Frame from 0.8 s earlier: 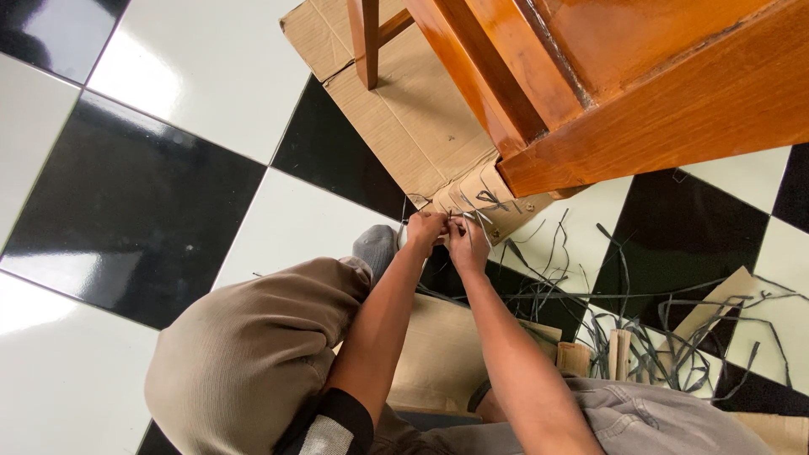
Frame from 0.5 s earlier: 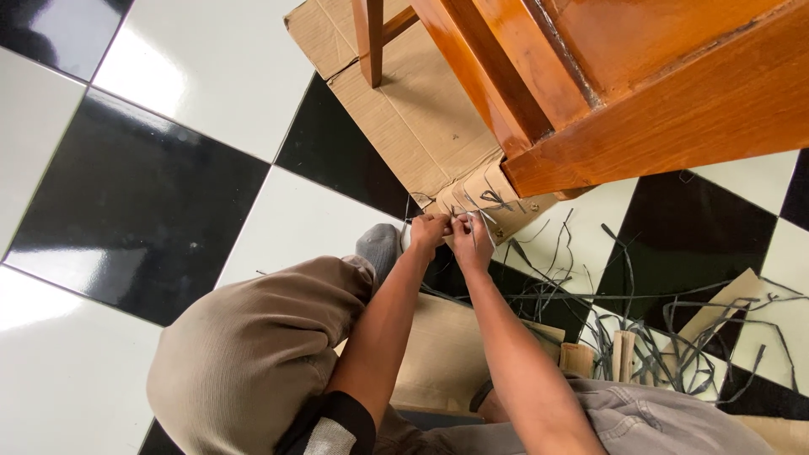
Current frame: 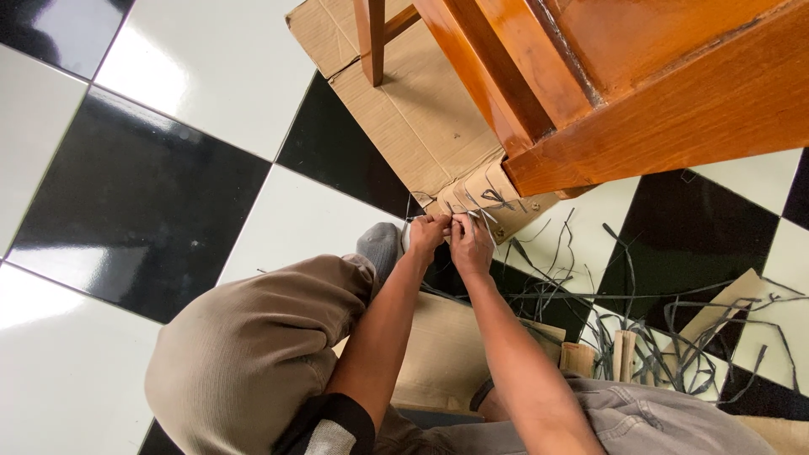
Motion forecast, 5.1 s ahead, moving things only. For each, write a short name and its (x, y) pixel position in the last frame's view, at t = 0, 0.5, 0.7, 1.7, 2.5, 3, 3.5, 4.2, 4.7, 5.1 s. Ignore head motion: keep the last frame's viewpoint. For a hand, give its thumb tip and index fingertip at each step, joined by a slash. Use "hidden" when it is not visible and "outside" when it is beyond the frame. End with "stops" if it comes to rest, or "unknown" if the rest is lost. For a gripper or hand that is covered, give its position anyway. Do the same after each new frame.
left hand: (447, 218)/(447, 222) (448, 224)/(448, 216) (451, 221)/(449, 214) (446, 216)/(447, 217) (454, 224)/(453, 220) (457, 227)/(462, 230) (446, 227)/(446, 230) (450, 218)/(452, 223) stops

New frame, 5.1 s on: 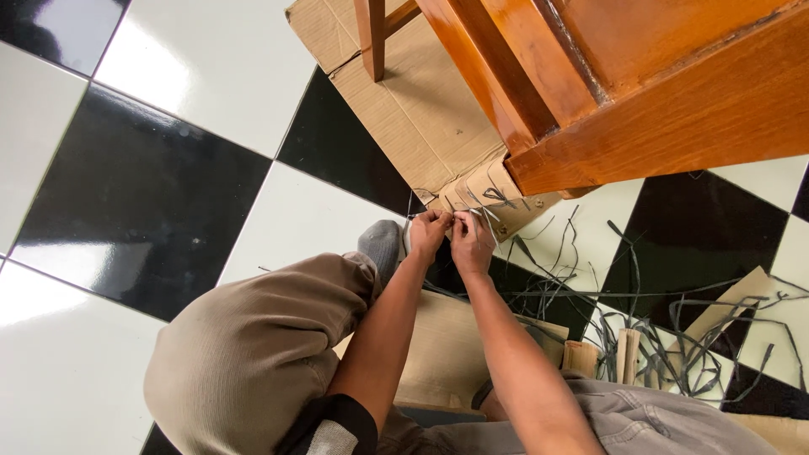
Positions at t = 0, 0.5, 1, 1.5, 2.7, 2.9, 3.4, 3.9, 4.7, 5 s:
glossy wooden chair: (616, 83) (616, 83) (616, 83) (616, 83) (616, 83) (616, 83) (616, 83) (616, 83) (600, 94) (609, 105)
gray plastic tying string: (454, 215) (454, 215) (454, 216) (455, 209) (456, 218) (453, 218) (452, 220) (454, 214) (488, 251) (488, 251)
left hand: (450, 218)/(450, 222) (448, 217)/(448, 220) (450, 221)/(449, 216) (445, 209)/(444, 210) (450, 213)/(448, 216) (449, 210)/(448, 214) (447, 219)/(446, 221) (417, 231)/(415, 227) outside outside
right hand: (457, 220)/(455, 213) (455, 223)/(452, 215) (455, 223)/(453, 217) (457, 221)/(462, 218) (452, 229)/(452, 232) (451, 230)/(449, 233) (449, 243)/(448, 244) (454, 255)/(455, 257) (739, 133)/(702, 102) (637, 195)/(583, 162)

